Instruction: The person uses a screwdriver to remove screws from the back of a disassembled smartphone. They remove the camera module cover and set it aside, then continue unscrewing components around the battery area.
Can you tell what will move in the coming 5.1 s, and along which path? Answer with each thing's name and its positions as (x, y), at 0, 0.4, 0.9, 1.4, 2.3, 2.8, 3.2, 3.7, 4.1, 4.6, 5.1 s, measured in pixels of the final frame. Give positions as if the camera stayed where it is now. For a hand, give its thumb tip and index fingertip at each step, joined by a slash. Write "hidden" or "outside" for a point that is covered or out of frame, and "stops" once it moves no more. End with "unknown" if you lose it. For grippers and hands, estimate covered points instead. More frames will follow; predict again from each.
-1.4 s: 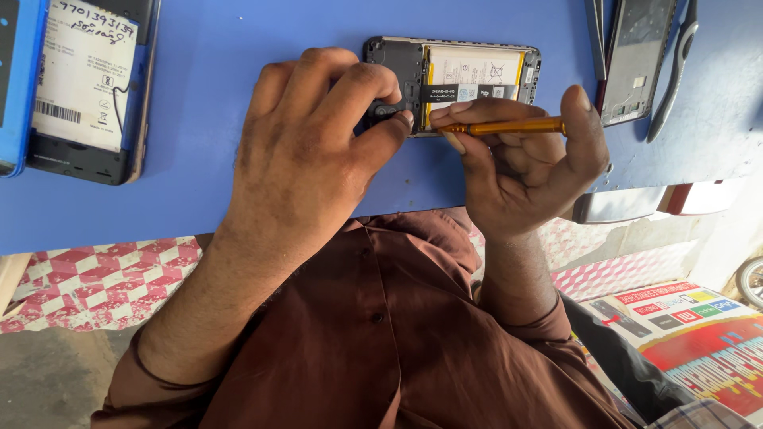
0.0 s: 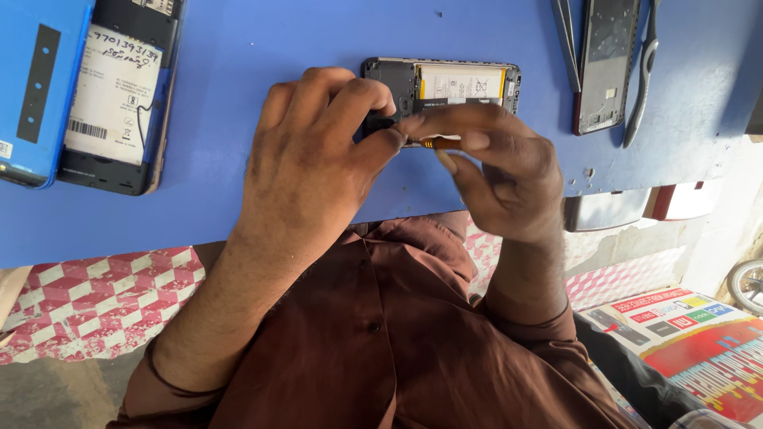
orange precision screwdriver: (446, 143) (450, 146) (511, 124) (539, 114) (528, 109) (530, 106) (530, 112) (479, 132) (474, 148) (454, 148) (436, 148)
opened smartphone with yellow-edged battery: (441, 98) (439, 100) (434, 104) (434, 100) (426, 109) (426, 109) (433, 109) (440, 105) stops
left hand: (396, 148)/(382, 151) (397, 145)/(384, 148) (385, 145)/(381, 139) (455, 151)/(441, 126) (392, 29)/(396, 12) (367, 32)/(373, 15) (371, 175)/(357, 55) (373, 159)/(375, 61) (368, 145)/(375, 73) (368, 131)/(374, 73) (363, 124)/(369, 83)
right hand: (419, 165)/(454, 126) (423, 176)/(463, 130) (487, 122)/(606, 84) (513, 114)/(636, 76) (507, 106)/(605, 70) (509, 111)/(602, 74) (500, 115)/(621, 75) (440, 135)/(573, 97) (445, 149)/(560, 121) (421, 155)/(528, 116) (411, 153)/(480, 104)

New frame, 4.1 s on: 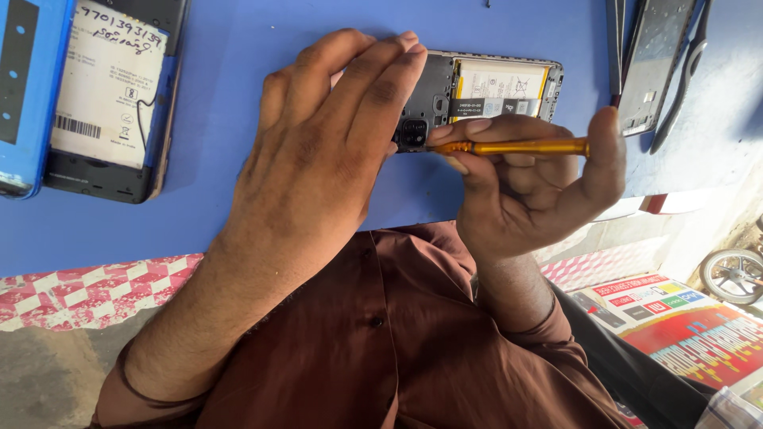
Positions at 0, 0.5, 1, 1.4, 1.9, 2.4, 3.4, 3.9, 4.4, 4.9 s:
orange precision screwdriver: (507, 148) (490, 150) (472, 151) (465, 155) (476, 158) (470, 152) (469, 127) (463, 129) (461, 133) (451, 134)
opened smartphone with yellow-edged battery: (477, 101) (476, 102) (480, 102) (481, 100) (484, 96) (483, 93) (484, 91) (483, 92) (482, 90) (482, 82)
left hand: (388, 135)/(406, 57) (390, 120)/(405, 56) (388, 114)/(398, 68) (391, 114)/(400, 68) (392, 110)/(405, 64) (400, 102)/(408, 64) (394, 108)/(407, 71) (388, 104)/(407, 64) stops
right hand: (471, 145)/(610, 129) (447, 152)/(585, 126) (436, 149)/(541, 113) (444, 146)/(523, 125) (450, 152)/(525, 147) (442, 148)/(514, 122) (417, 135)/(517, 74) (431, 150)/(504, 84) (426, 138)/(497, 93) (425, 139)/(473, 92)

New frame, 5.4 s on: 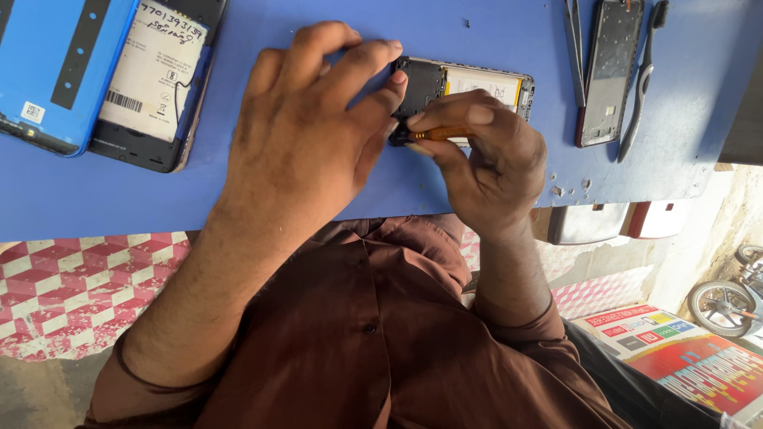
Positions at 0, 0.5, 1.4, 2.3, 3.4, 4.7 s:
orange precision screwdriver: (439, 133) (446, 127) (448, 133) (451, 129) (480, 119) (493, 115)
left hand: (396, 108)/(395, 91) (396, 87)/(388, 33) (373, 61)/(382, 32) (392, 100)/(384, 31) (378, 117)/(373, 120) (379, 147)/(413, 45)
right hand: (421, 140)/(467, 100) (431, 138)/(490, 95) (419, 155)/(496, 102) (427, 155)/(498, 106) (454, 122)/(552, 81) (483, 109)/(545, 58)

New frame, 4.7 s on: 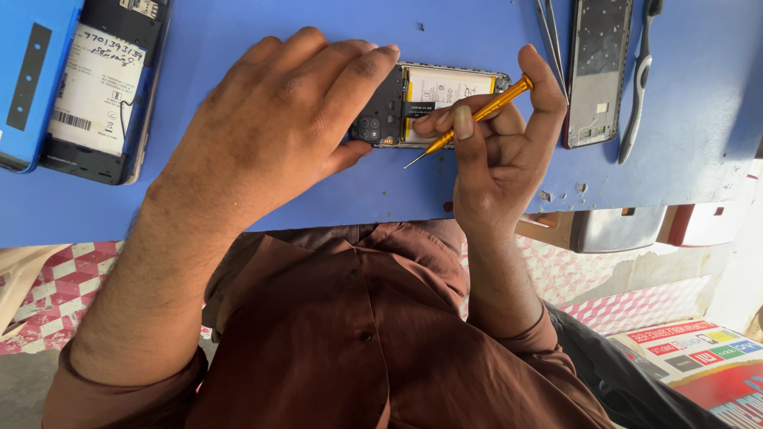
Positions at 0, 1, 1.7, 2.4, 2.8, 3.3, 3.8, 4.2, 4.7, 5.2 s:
orange precision screwdriver: (475, 118) (459, 123) (466, 125) (496, 118) (508, 103) hidden hidden hidden hidden hidden
black camera module cover: (383, 107) (364, 104) (372, 105) (341, 84) (344, 69) (419, 53) (446, 15) (441, 10) (438, 29) (479, 6)
left hand: (361, 154)/(380, 53) (364, 145)/(354, 54) (349, 143)/(372, 43) (341, 125)/(303, 15) (338, 98)/outside (396, 70)/outside outside outside outside/(365, 6) outside
right hand: (462, 113)/(527, 57) (443, 117)/(506, 56) (452, 116)/(515, 59) (493, 118)/(550, 48) (481, 106)/(504, 81) (412, 68)/(430, 33) (489, 10)/(477, 0) outside (466, 11)/outside outside

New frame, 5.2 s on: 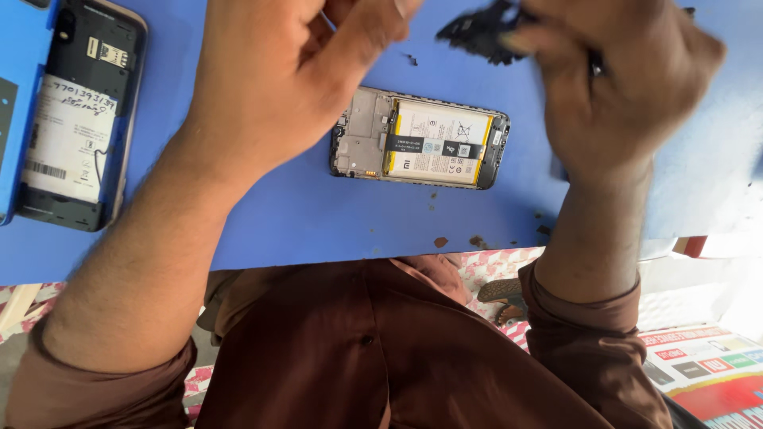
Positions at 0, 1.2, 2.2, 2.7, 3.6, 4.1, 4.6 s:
orange precision screwdriver: hidden (502, 146) (606, 151) (593, 164) (576, 181) (577, 180) (566, 171)
black camera module cover: (483, 32) (204, 106) (184, 124) stops
opened smartphone with yellow-edged battery: (420, 138) (426, 121) (392, 147) (381, 157) (387, 173) (391, 173) (399, 164)
left hand: (415, 10)/(395, 23) (247, 170)/(206, 143) (324, 196)/(320, 119) (322, 222)/(293, 129) (371, 223)/(345, 135) (378, 218)/(351, 133) (379, 214)/(358, 122)
right hand: (504, 15)/(537, 11) (439, 179)/(487, 106) (600, 173)/(696, 110) (573, 164)/(696, 132) (545, 172)/(682, 183) (545, 169)/(676, 182) (540, 160)/(656, 173)

